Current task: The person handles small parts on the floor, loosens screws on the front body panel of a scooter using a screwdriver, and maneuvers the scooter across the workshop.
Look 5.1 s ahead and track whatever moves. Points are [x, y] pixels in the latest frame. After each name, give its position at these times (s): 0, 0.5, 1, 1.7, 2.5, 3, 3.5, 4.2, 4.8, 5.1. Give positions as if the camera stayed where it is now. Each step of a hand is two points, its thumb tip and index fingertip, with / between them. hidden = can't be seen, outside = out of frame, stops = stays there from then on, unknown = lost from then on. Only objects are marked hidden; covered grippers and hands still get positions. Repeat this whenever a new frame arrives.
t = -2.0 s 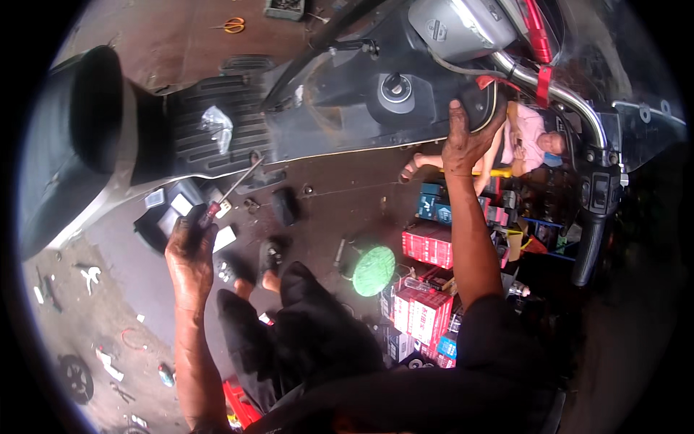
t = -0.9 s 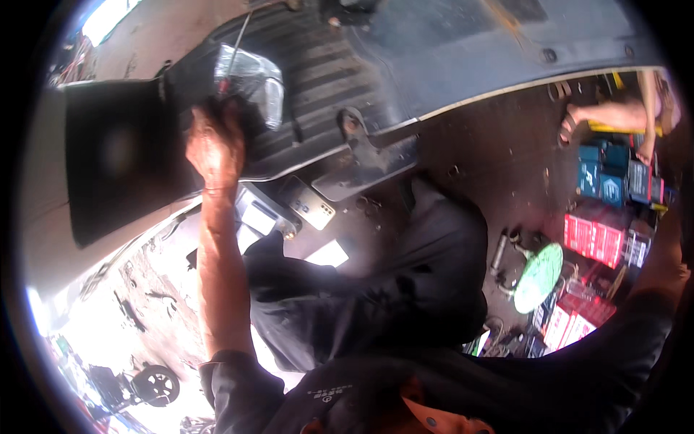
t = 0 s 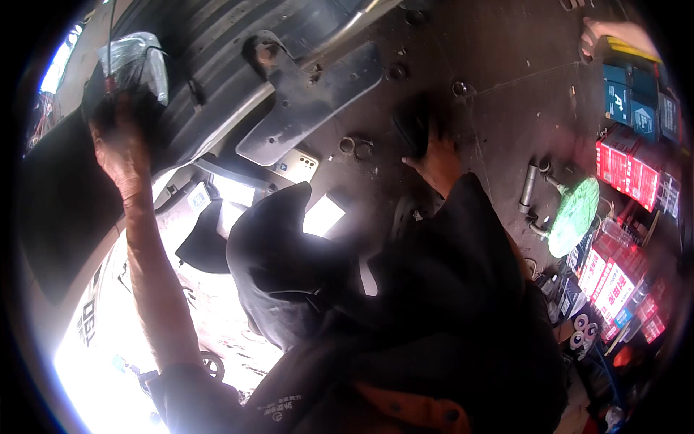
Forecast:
red-handled screwdriver: [110, 78] [108, 72] [96, 82] [92, 92] [89, 97] hidden hidden [89, 97] [97, 93] [101, 90]
black portable speaker: [414, 125] [506, 155] [492, 186] stops
shiny metal bearing cup: [460, 88] [460, 88] [460, 88] [465, 97] [455, 86] hidden hidden [457, 92] [423, 96] [386, 79]
dark metal bearing ring: hidden [416, 14] [416, 14] [416, 14] [416, 14] [411, 19] [379, 50] [381, 84] [381, 84] hidden
left hand: [120, 99]/[109, 91] [118, 108]/[113, 86] [120, 107]/[104, 96] [106, 111]/[98, 106] [106, 123]/[97, 107] [100, 138]/[87, 124] [126, 108]/[102, 90] [102, 125]/[94, 110] [114, 119]/[106, 104] [110, 120]/[106, 101]
right hand: [410, 158]/[436, 116] [485, 164]/[522, 162] [455, 155]/[478, 147] [456, 93]/[467, 89] [434, 87]/[445, 77] [396, 36]/[402, 24] [364, 66]/[371, 53] [437, 83]/[448, 77] [407, 94]/[417, 85] [376, 95]/[384, 79]

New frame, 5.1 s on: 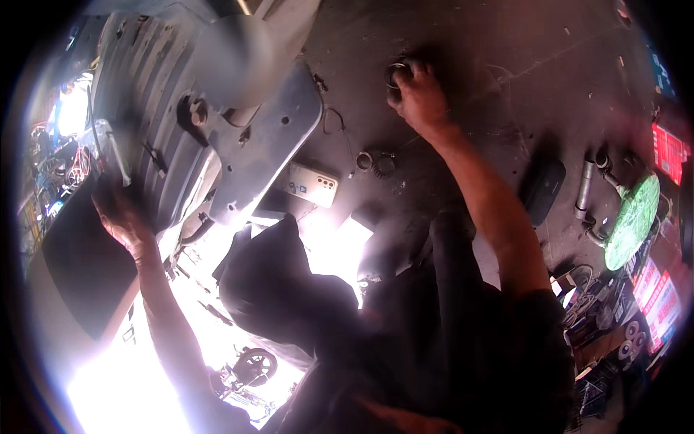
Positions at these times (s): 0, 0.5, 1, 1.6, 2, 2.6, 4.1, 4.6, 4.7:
red-handled screwdriver: [101, 161] [100, 160] [106, 151] hidden hidden hidden [248, 311] [360, 380] [389, 407]
smartphone in cream patterned case: [308, 184] [308, 184] [308, 184] [294, 184] [313, 155] [319, 193] [296, 242] stops
flat white box: [349, 241] [349, 241] [349, 241] [349, 241] [349, 241] [349, 241] [261, 253] [242, 277] [242, 277]
shiny metal bearing cup: [397, 76] [429, 129] [414, 133] hidden hidden hidden hidden hidden hidden
left hand: [117, 183]/[109, 168] [119, 187]/[108, 167] [123, 178]/[115, 157] [118, 155]/[103, 147] unknown
right hand: [393, 95]/[398, 75] [415, 128]/[426, 108] [407, 140]/[411, 115] [330, 205]/[310, 172] [339, 165]/[341, 133] [366, 202]/[339, 180] [284, 237]/[258, 235] [286, 323]/[272, 295] [301, 374]/[290, 344]

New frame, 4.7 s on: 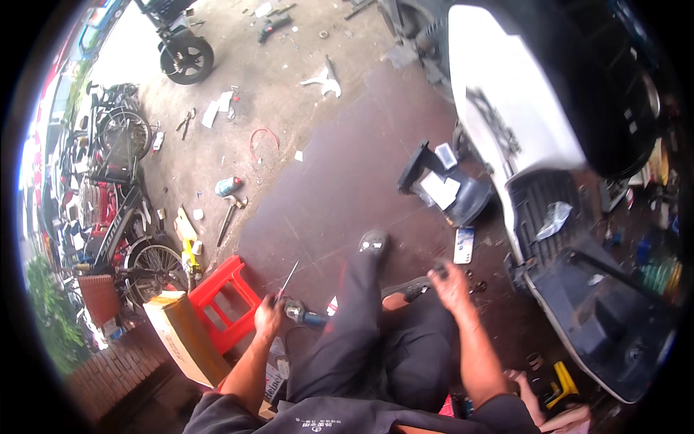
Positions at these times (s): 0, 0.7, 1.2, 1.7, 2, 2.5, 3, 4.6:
red-handled screwdriver: [281, 291] [201, 291] [169, 197] [158, 120] [159, 85] outside outside hidden
left hand: [285, 301]/[278, 297] [200, 297]/[204, 297] [171, 192]/[176, 202] [188, 183]/[184, 194] [160, 84]/[161, 88] outside/[202, 0] outside unknown
right hand: [432, 272]/[441, 260] [397, 164]/[417, 142] outside outside outside outside outside unknown

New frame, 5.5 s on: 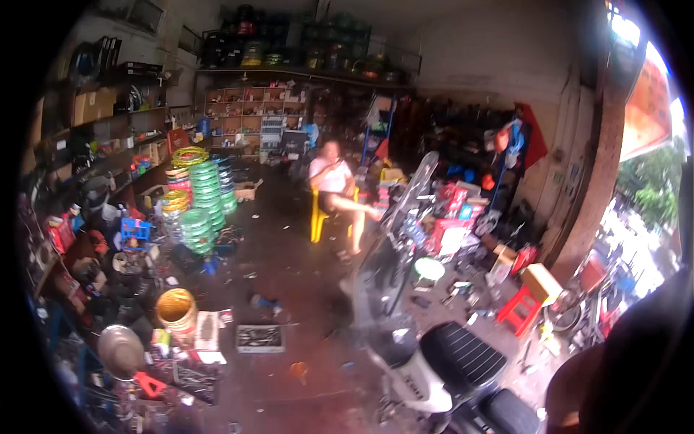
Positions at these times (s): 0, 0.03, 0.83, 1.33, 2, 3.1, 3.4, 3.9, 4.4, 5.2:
red-handled screwdriver: hidden hidden outside hidden hidden hidden hidden [204, 359] hidden hidden
white and black scooter with windshield: [418, 353] [418, 353] [418, 353] [418, 353] [418, 353] [418, 353] [401, 315] [399, 310] [392, 298] [397, 303]
left hand: outside outside outside outside outside [209, 367]/[211, 366] [208, 376]/[207, 378] [211, 363]/[207, 366] [223, 312]/[219, 317] [199, 361]/[199, 361]
right hand: [469, 360]/[491, 308] [469, 364]/[493, 313] [413, 433]/[419, 415] outside [387, 414]/[391, 414] [405, 355]/[406, 361] [421, 269]/[425, 276] [415, 269]/[412, 276] [395, 219]/[388, 222] [401, 259]/[399, 265]

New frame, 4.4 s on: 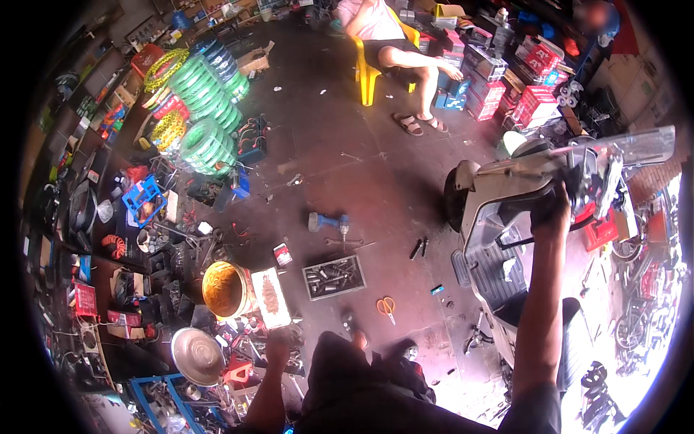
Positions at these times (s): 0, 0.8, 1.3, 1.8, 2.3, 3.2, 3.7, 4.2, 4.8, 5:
red-handled screwdriver: hidden hidden hidden hidden [345, 292] [485, 361] [521, 277] [532, 229] stops
white and black scooter with windshield: [510, 255] [512, 258] [524, 253] [515, 257] [551, 228] stops
left hand: [291, 336]/[288, 339] [286, 383]/[285, 380] [287, 349]/[286, 345] [292, 348]/[291, 346] [341, 304]/[345, 294] [528, 205]/[520, 161] [531, 184]/[529, 161] [517, 178]/[517, 155] [504, 181]/[506, 156] [505, 180]/[499, 158]
right hand: [562, 181]/[554, 189] [560, 259]/[556, 270] [547, 160]/[540, 167] [555, 240]/[551, 254] [528, 226]/[515, 217] [483, 360]/[479, 361] [522, 283]/[518, 276] [532, 236]/[534, 227] stops

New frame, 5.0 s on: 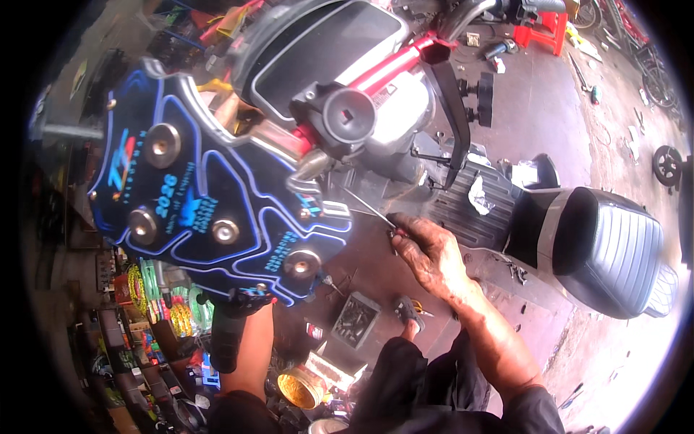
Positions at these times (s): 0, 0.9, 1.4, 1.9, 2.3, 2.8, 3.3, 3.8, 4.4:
red-handled screwdriver: [393, 226] [382, 228] [393, 228] [390, 224] [399, 227] [375, 263] [343, 256] [318, 250] hidden
left hand: [310, 207]/[289, 183] [320, 202]/[302, 175] [322, 200]/[306, 174] [323, 200]/[306, 175] [318, 203]/[309, 190] [340, 241]/[358, 238] [269, 205]/[279, 204] [310, 223]/[315, 221] [391, 301]/[396, 289]
right hand: [402, 242]/[398, 219] [398, 239]/[394, 218] [397, 238]/[393, 217] [400, 237]/[395, 218] [402, 238]/[399, 221] [387, 259]/[386, 244] [351, 177]/[347, 182] [369, 204]/[361, 213] [406, 245]/[409, 232]

